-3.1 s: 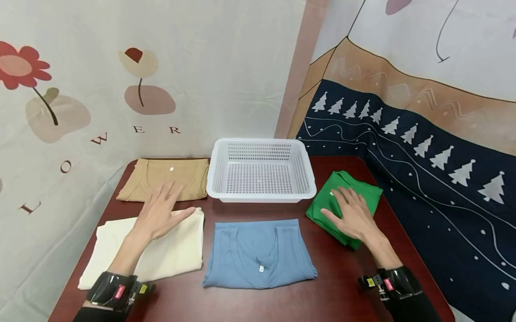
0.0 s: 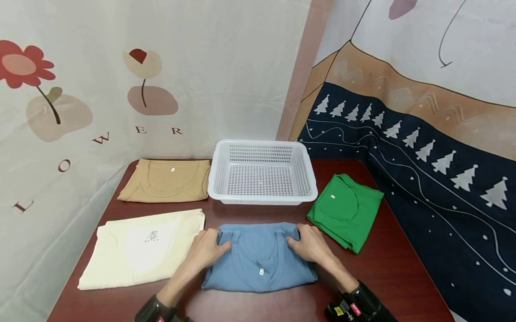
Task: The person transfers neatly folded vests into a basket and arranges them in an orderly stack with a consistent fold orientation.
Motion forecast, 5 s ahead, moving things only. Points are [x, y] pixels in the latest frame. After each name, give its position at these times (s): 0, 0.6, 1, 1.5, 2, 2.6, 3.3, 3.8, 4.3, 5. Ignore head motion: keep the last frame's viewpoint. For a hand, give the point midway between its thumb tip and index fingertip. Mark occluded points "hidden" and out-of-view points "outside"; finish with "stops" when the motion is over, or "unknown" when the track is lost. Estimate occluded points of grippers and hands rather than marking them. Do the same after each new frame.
folded blue vest: [259, 257] [259, 250] [258, 240] [256, 217] [255, 196] [260, 176] [261, 161] [261, 162] [261, 170] [259, 177]
left hand: [223, 246] [223, 240] [219, 225] [215, 201] [216, 178] [221, 161] [229, 146] [233, 149] [231, 158] [233, 164]
right hand: [295, 242] [298, 235] [296, 222] [298, 200] [298, 182] [301, 164] [299, 153] [297, 152] [295, 158] [292, 165]

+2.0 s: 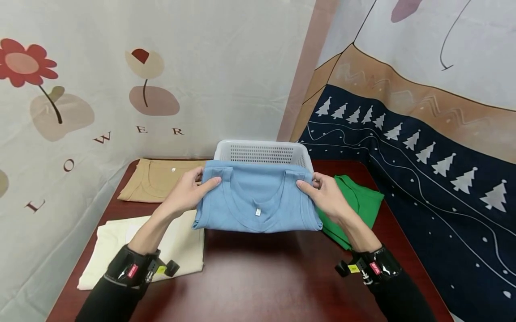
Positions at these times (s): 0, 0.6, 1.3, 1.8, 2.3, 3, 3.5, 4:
folded blue vest: [257, 197] [262, 176] [263, 162] [263, 162] [262, 170] [260, 177] stops
left hand: [218, 178] [223, 161] [231, 147] [234, 150] [232, 159] [234, 164] [234, 172] [231, 167]
right hand: [300, 183] [302, 165] [300, 154] [298, 153] [296, 159] [293, 166] [290, 173] [286, 177]

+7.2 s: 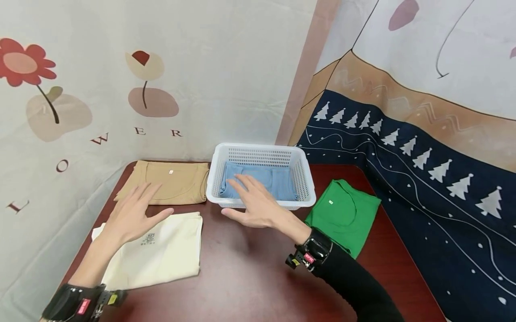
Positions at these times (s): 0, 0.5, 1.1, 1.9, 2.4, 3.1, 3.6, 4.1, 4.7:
left hand: [165, 198] [138, 211] [124, 225] [99, 241] [96, 243] [96, 243] [94, 242] [96, 241] [93, 235]
right hand: [225, 196] [202, 211] [185, 230] [195, 231] [195, 235] [184, 236] [189, 238] [188, 236] [182, 228]

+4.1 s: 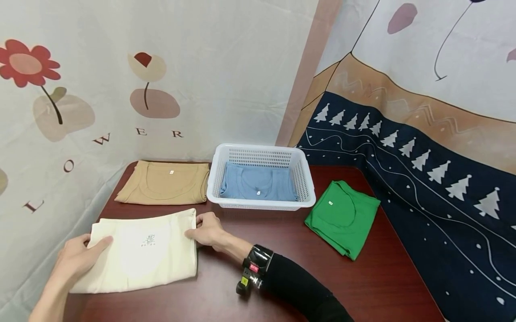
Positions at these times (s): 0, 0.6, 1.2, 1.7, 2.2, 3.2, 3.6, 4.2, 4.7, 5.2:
folded cream vest: [139, 252] [135, 245] [142, 229] [172, 210] [210, 194] [250, 176] [256, 168] [259, 170] [260, 176] [260, 180]
left hand: [97, 240] [95, 234] [102, 218] [132, 196] [173, 177] [217, 158] [224, 152] [226, 158] [231, 163] [230, 171]
right hand: [188, 235] [183, 227] [191, 211] [220, 194] [257, 181] [292, 165] [297, 156] [296, 156] [295, 167] [292, 170]

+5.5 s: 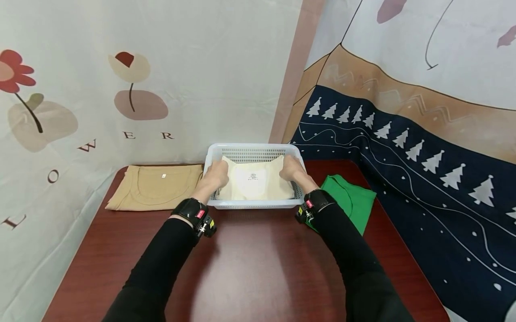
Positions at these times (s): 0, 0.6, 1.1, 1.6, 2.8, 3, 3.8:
left hand: [224, 176] [226, 175] [227, 175] [228, 163] [240, 163] [240, 166] [264, 189]
right hand: [285, 170] [285, 171] [284, 172] [281, 172] [284, 163] [285, 165] [306, 175]

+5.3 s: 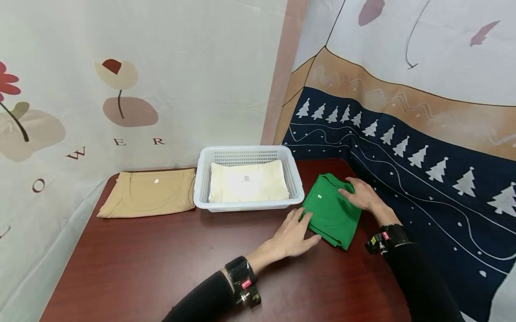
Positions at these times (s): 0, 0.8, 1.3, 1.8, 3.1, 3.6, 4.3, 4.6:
folded green vest: [333, 210] [332, 210] [333, 210] [333, 213] [323, 238] [302, 245] [275, 252] [267, 251]
left hand: [317, 226] [311, 218] [310, 214] [309, 222] [290, 228] [269, 227] [241, 229] [231, 228]
right hand: [346, 184] [345, 184] [345, 188] [346, 191] [340, 224] [324, 234] [301, 241] [297, 242]

